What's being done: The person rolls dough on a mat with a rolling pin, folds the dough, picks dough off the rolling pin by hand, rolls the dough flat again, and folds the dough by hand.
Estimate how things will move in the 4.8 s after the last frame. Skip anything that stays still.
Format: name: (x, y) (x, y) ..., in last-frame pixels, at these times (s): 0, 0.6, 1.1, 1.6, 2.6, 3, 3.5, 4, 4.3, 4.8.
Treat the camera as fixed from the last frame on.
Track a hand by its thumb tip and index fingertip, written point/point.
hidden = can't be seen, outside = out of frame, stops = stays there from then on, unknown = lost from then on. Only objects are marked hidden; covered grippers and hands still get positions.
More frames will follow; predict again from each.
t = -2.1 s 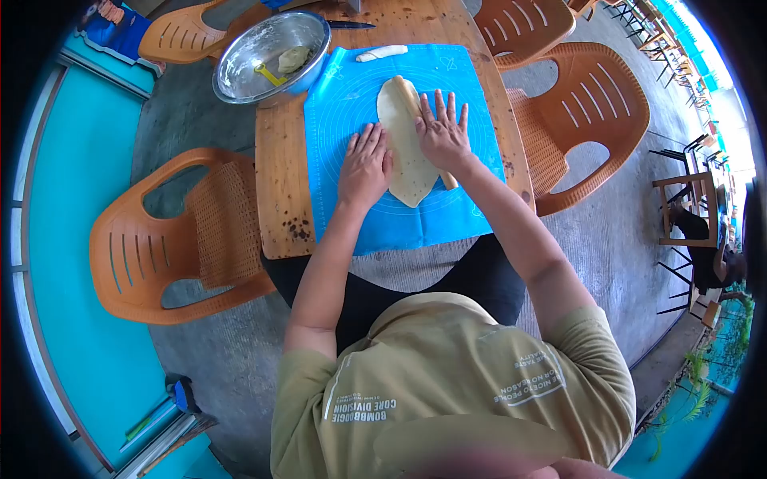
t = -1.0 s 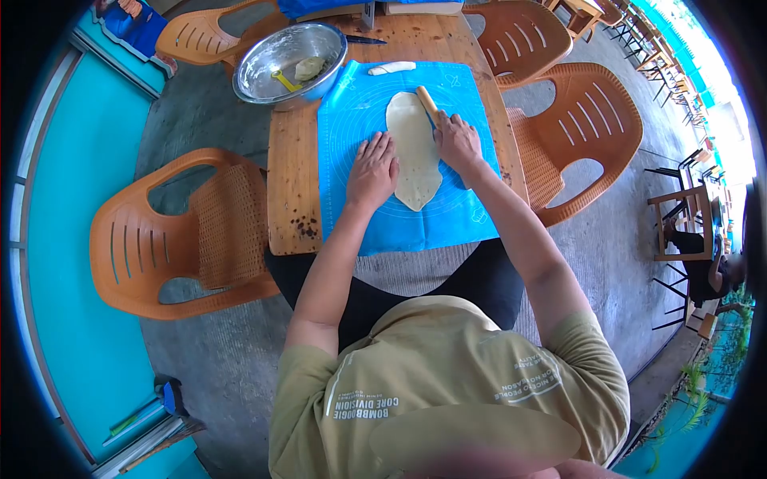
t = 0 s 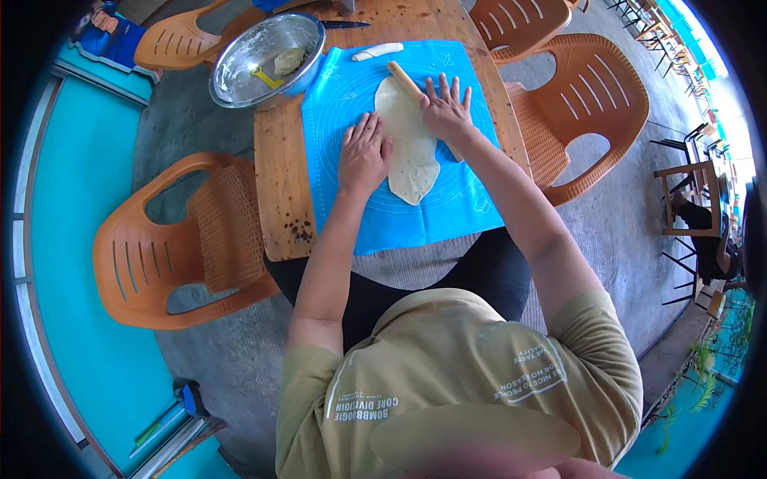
wooden rolling pin: (428, 110) (440, 103) (418, 107) (415, 96) (422, 93) (406, 113) (409, 86) (416, 82) (398, 107) (390, 99)
left hand: (389, 134)/(379, 115) (388, 135)/(379, 114) (388, 135)/(379, 114) (389, 136)/(379, 115) (389, 135)/(378, 115) (390, 137)/(380, 116) (389, 135)/(378, 115) (389, 136)/(378, 115) (390, 135)/(379, 118) (391, 149)/(381, 134)
right hand: (421, 94)/(429, 75) (444, 86)/(451, 69) (414, 108)/(411, 99) (410, 86)/(427, 64) (423, 96)/(419, 86) (392, 113)/(410, 84) (416, 55)/(429, 35) (416, 86)/(418, 76) (397, 108)/(397, 99) (378, 88)/(388, 60)

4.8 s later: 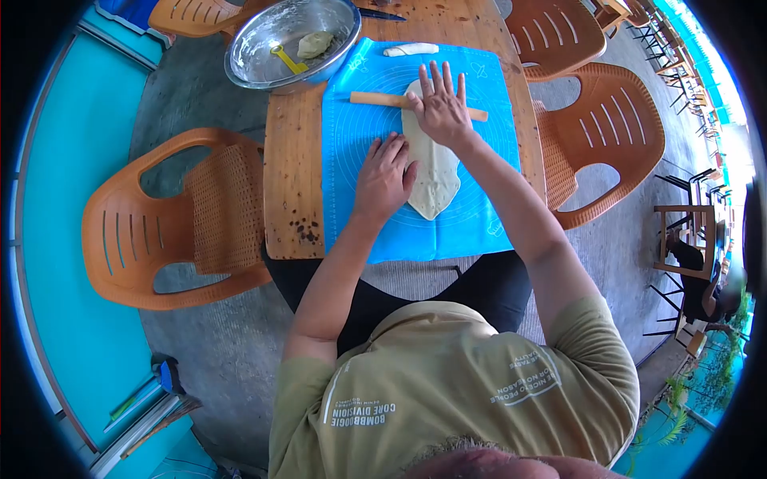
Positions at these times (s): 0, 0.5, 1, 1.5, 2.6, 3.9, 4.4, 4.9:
wooden rolling pin: (419, 104) (419, 85) (422, 77) (434, 88) (424, 156) (403, 112) (407, 120) (422, 143)
left hand: (415, 159)/(406, 141) (415, 159)/(407, 140) (415, 159)/(408, 143) (414, 158)/(409, 143) (394, 178)/(383, 147) (379, 96)/(356, 80) (385, 113)/(367, 87) (400, 167)/(385, 131)
right hand: (409, 91)/(423, 63) (408, 52)/(418, 27) (445, 76)/(446, 65) (469, 94)/(460, 81) (460, 180)/(461, 149) (425, 76)/(433, 53) (432, 93)/(438, 68) (454, 143)/(457, 112)

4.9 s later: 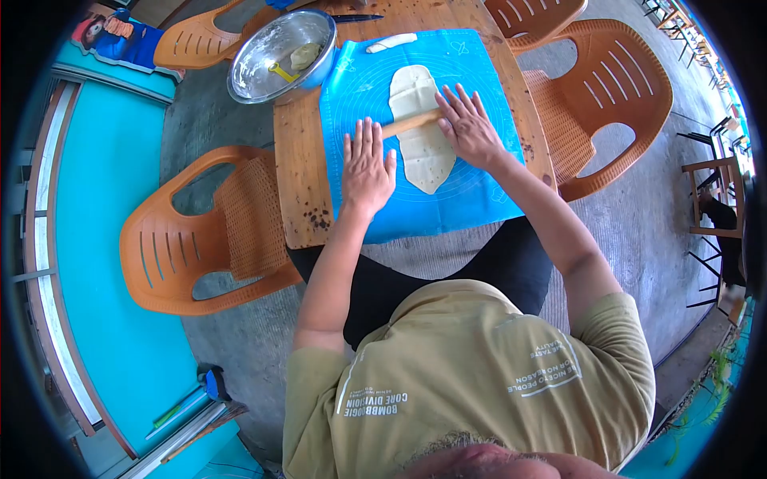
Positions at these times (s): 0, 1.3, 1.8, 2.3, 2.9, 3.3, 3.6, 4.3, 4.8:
wooden rolling pin: (410, 123) (431, 156) (446, 173) (451, 183) (449, 191) (394, 138) (338, 100) stops
left hand: (393, 148)/(374, 118) (411, 168)/(395, 132) (436, 211)/(423, 172) (444, 231)/(433, 192) (425, 209)/(420, 188) (372, 179)/(362, 167) (333, 126)/(322, 122) (349, 134)/(334, 121) (396, 176)/(393, 165)
right hand: (440, 117)/(439, 89) (460, 148)/(457, 119) (479, 176)/(475, 149) (477, 189)/(472, 162) (488, 183)/(476, 163) (494, 170)/(501, 143) (479, 179)/(482, 154) (440, 195)/(437, 179) (433, 196)/(429, 182)

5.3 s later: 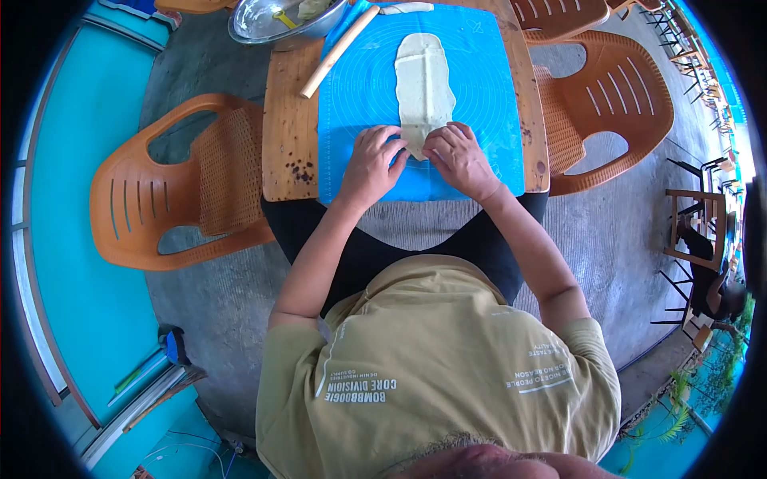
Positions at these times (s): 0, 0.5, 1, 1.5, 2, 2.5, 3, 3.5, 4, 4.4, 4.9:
wooden rolling pin: (339, 49) (339, 49) (339, 49) (339, 49) (339, 49) (339, 49) (339, 49) (338, 49) (417, 95) (421, 126) (416, 113)
left hand: (405, 151)/(404, 140) (413, 152)/(410, 141) (417, 140)/(413, 136) (417, 113)/(411, 111) (415, 108)/(408, 106) (415, 109)/(409, 106) (415, 146)/(417, 117) (334, 63)/(320, 50) (380, 104)/(379, 84) (395, 128)/(399, 104) unknown
right hand: (428, 155)/(426, 148) (427, 146)/(429, 140) (432, 146)/(426, 132) (436, 119)/(426, 104) (432, 112)/(431, 101) (435, 112)/(435, 107) (433, 155)/(430, 124) (439, 151)/(443, 117) (471, 113)/(479, 80) (450, 131)/(455, 100) (446, 104)/(453, 78)

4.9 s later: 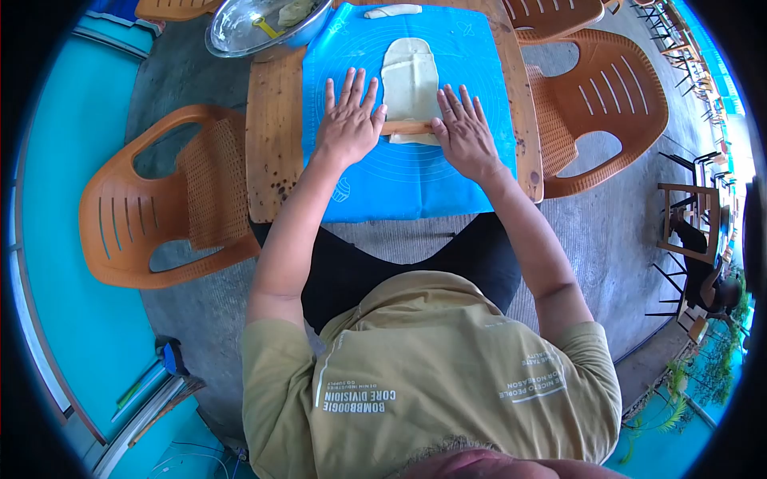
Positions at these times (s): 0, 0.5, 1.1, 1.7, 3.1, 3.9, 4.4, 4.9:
wooden rolling pin: (405, 127) (411, 142) (413, 164) (417, 148) (415, 107) (410, 126) (412, 142) (413, 149)
right hand: (436, 116)/(444, 87) (441, 147)/(447, 111) (453, 184)/(451, 153) (455, 155)/(454, 132) (443, 77)/(455, 52) (444, 113)/(448, 85) unknown

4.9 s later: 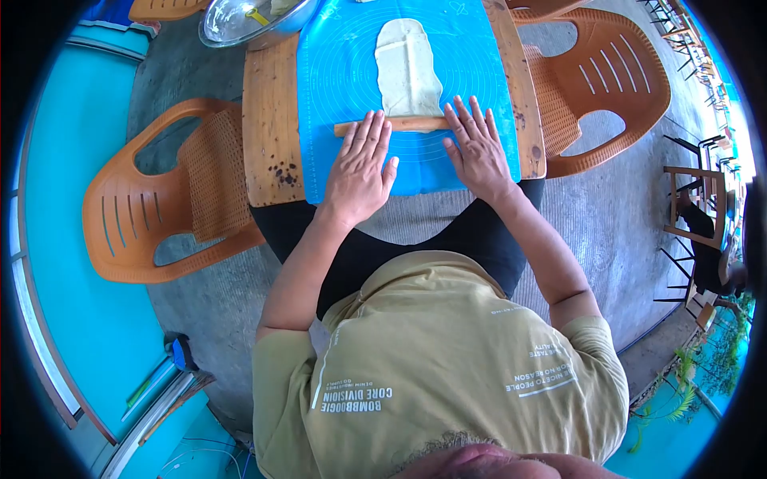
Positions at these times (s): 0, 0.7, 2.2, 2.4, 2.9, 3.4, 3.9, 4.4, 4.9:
wooden rolling pin: (409, 123) (407, 124) (402, 105) (398, 109) (398, 122) (398, 131) (399, 143) (408, 126) (417, 119)
left hand: (395, 156)/(387, 117) (396, 159)/(386, 117) (366, 102)/(381, 70) (362, 109)/(375, 81) (347, 135)/(366, 103) (352, 147)/(364, 116) (356, 152)/(365, 131) (376, 150)/(380, 129) (403, 156)/(395, 119)
right hand: (446, 136)/(448, 101) (448, 138)/(448, 103) (425, 136)/(436, 100) (421, 148)/(429, 110) (418, 166)/(423, 128) (416, 186)/(421, 145) (440, 172)/(434, 138) (458, 116)/(446, 99) (457, 112)/(447, 84)

